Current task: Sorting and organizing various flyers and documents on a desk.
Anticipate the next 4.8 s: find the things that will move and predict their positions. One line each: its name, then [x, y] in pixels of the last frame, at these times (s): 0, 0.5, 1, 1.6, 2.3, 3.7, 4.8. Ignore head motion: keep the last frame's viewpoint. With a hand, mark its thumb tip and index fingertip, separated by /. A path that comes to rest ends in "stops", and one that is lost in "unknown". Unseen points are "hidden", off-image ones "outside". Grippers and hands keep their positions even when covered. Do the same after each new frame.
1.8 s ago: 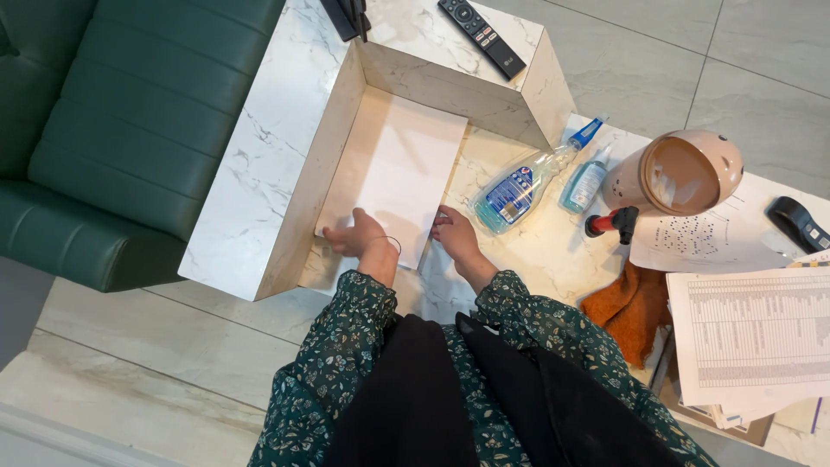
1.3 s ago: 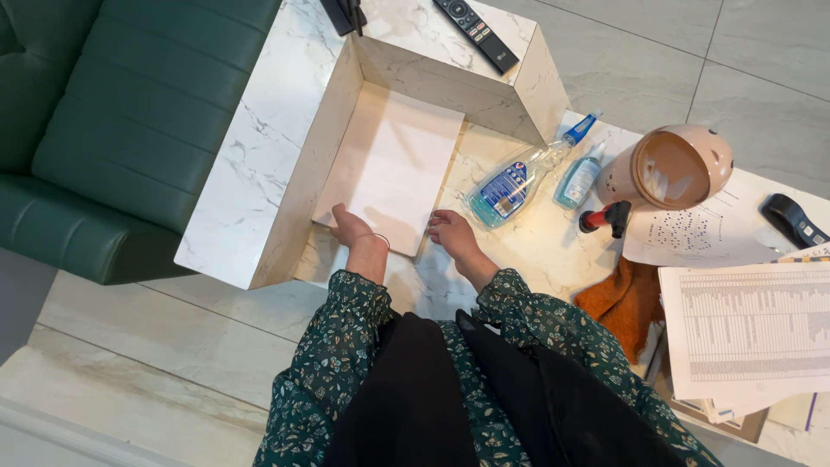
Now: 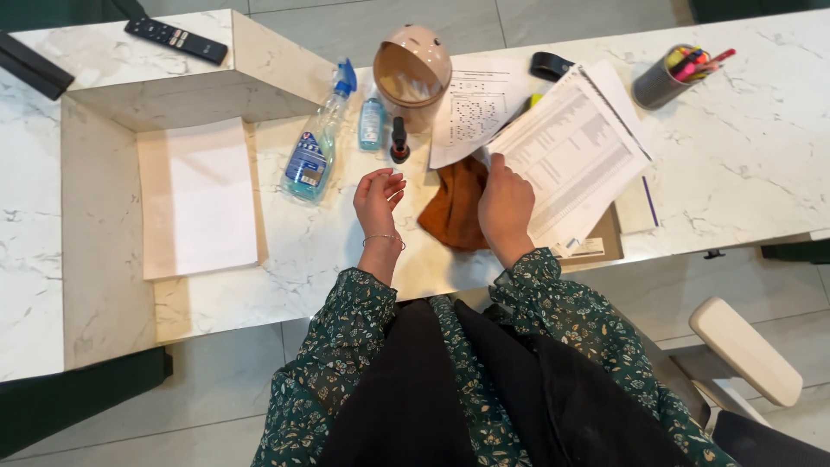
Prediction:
sheet with printed table: [571, 158] [528, 182] [381, 201] [255, 210] [219, 201] [185, 197] [185, 197]
yellow and black flyer with text on back: hidden [542, 175] [542, 175] [542, 175] [542, 175] [542, 175] [490, 168]
left hand: [383, 175]/[390, 172] [446, 214]/[449, 161] [365, 228]/[356, 222] [212, 249]/[216, 251] [185, 239]/[187, 244] [280, 221]/[271, 206] [411, 179]/[396, 153]
right hand: [495, 184]/[495, 165] [451, 212]/[450, 199] [381, 157]/[390, 140] [326, 170]/[329, 163] [287, 248]/[299, 243] [283, 210]/[281, 205] [420, 215]/[444, 210]

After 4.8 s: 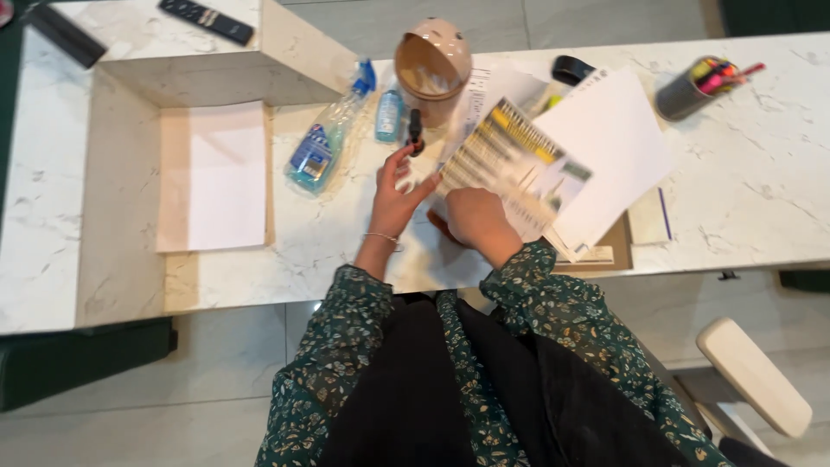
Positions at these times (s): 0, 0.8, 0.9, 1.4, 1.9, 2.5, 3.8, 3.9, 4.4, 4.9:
yellow and black flyer with text on back: [510, 175] [249, 207] [245, 203] [231, 185] [243, 185] [221, 177] stops
left hand: [429, 181]/[416, 152] [231, 223]/[227, 219] [230, 215]/[221, 214] [230, 198]/[192, 177] [273, 223]/[231, 184] [273, 224]/[216, 187] [297, 177]/[251, 140] [342, 182]/[321, 150] [497, 228]/[499, 211] [514, 224]/[511, 215]
right hand: [434, 217]/[458, 214] [315, 185]/[335, 156] [308, 210]/[322, 178] [278, 242]/[280, 210] [283, 236]/[293, 201] [242, 172]/[226, 131] [318, 154]/[306, 127] [371, 154]/[364, 119] [527, 195]/[543, 155] [521, 195]/[550, 160]

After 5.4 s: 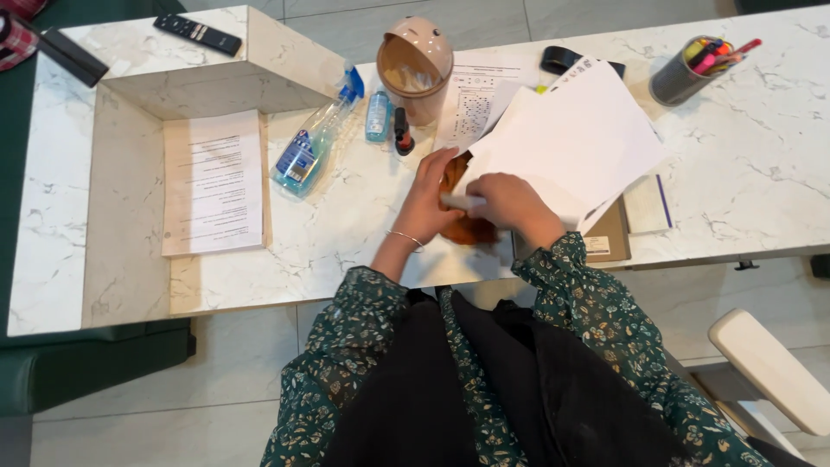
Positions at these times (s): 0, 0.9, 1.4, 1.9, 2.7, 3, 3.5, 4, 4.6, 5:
blank white sheet: [545, 162] [270, 210] [252, 210] [241, 199] [221, 186] stops
blank white sheet: hidden [556, 172] [556, 172] [556, 172] [556, 172] [556, 172] [575, 142] [539, 147] [436, 201] [354, 198]
left hand: [461, 209]/[452, 152] [228, 235]/[233, 234] [208, 223]/[179, 222] [215, 238]/[219, 255] [298, 182]/[301, 173] [400, 164]/[408, 157] [466, 173]/[472, 171] [441, 196]/[445, 143] [370, 185]/[363, 159] [318, 197]/[311, 181]
right hand: [471, 208]/[476, 194] [327, 181]/[338, 180] [281, 206]/[286, 211] [285, 211]/[296, 190] [290, 162]/[288, 149] [426, 125]/[439, 87] [525, 174]/[522, 147] [483, 178]/[475, 180] [386, 185]/[395, 187] [326, 177]/[325, 172]

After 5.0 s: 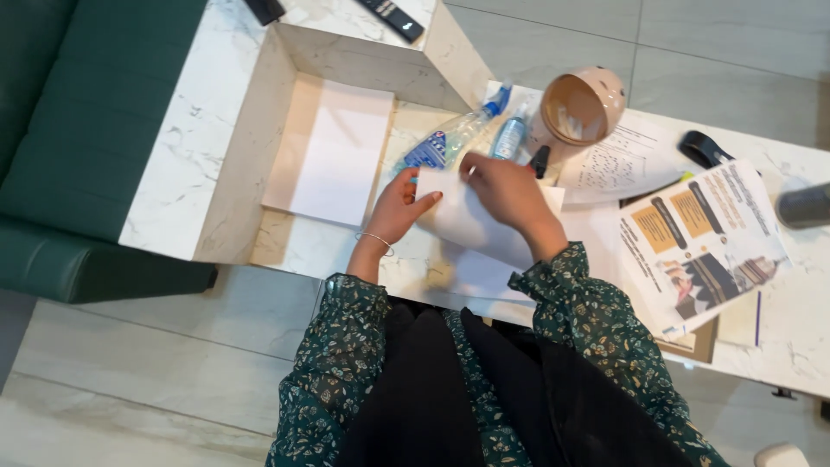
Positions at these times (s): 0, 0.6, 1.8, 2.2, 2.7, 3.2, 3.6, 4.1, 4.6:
blank white sheet: [486, 214] [393, 144] [328, 156] [317, 152] stops
blank white sheet: [571, 253] [571, 253] [571, 253] [571, 253] [513, 246] [533, 248] [536, 250] [561, 196] [385, 142]
left hand: [439, 196]/[434, 177] [329, 182]/[330, 183] [334, 191]/[327, 182] [383, 194]/[380, 189] [451, 239]/[432, 233] [472, 253]/[454, 240] [465, 251]/[450, 244] [449, 220]/[455, 231] [365, 203]/[381, 203]
right hand: [465, 183]/[463, 177] [456, 116]/[479, 99] [374, 197]/[393, 181] [409, 196]/[409, 197] [549, 225]/[568, 216] [593, 252]/[614, 248] [572, 250]/[573, 247] [560, 169]/[565, 155] [388, 250]/[373, 224]

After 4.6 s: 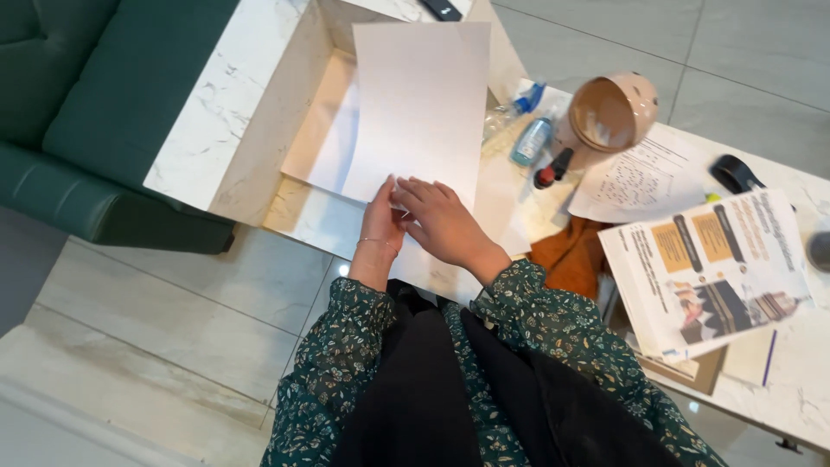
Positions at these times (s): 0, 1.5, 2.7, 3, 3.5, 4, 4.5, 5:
blank white sheet: [418, 114] [352, 107] [361, 125] [361, 125] [361, 125] [361, 125] [361, 125] hidden
blank white sheet: [486, 231] [486, 231] [451, 226] [468, 235] [435, 238] [374, 221] [367, 179] [369, 146]
left hand: [388, 179]/[404, 182] [302, 179]/[325, 175] [366, 217]/[384, 220] [414, 235]/[409, 241] [363, 249]/[368, 246] [309, 265]/[317, 258] [321, 216]/[325, 207] [309, 213]/[311, 203]
right hand: [406, 224]/[394, 197] [407, 176]/[422, 165] [484, 216]/[518, 191] [504, 230]/[539, 207] [493, 233]/[514, 219] [453, 229]/[469, 223] [400, 207]/[411, 211] [390, 188]/[392, 217]

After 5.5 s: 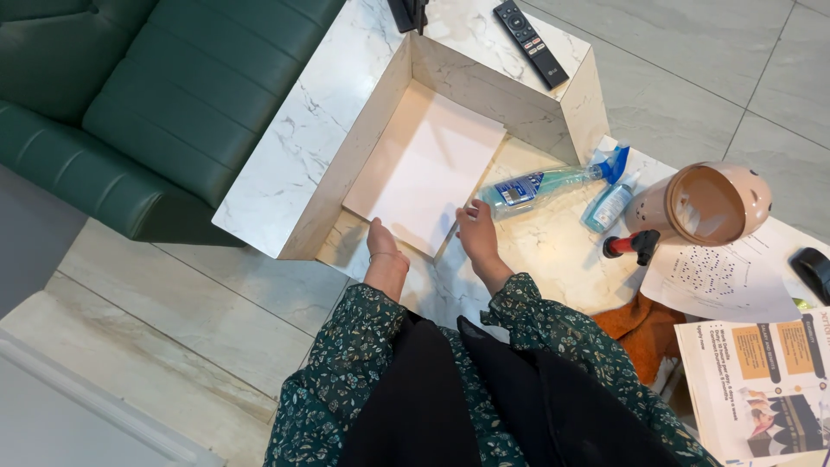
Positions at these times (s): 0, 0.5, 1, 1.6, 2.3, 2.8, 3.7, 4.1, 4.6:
white Hajj volunteers flyer with orange boxes: [763, 389] [763, 389] [763, 389] [763, 389] [803, 370] outside outside outside outside
left hand: [376, 217]/[389, 212] [358, 210]/[384, 210] [385, 215]/[402, 207] [455, 238]/[456, 234] [571, 293]/[578, 295] [565, 298]/[570, 300] [555, 297]/[558, 295] [551, 298]/[556, 294] [578, 301]/[584, 304]
right hand: [457, 208]/[467, 202] [464, 232]/[479, 224] [446, 241]/[453, 208] [529, 262]/[522, 257] [699, 356]/[750, 341] [725, 375]/[759, 350] [741, 382]/[762, 376] [745, 382]/[765, 378] [749, 375]/[771, 375]

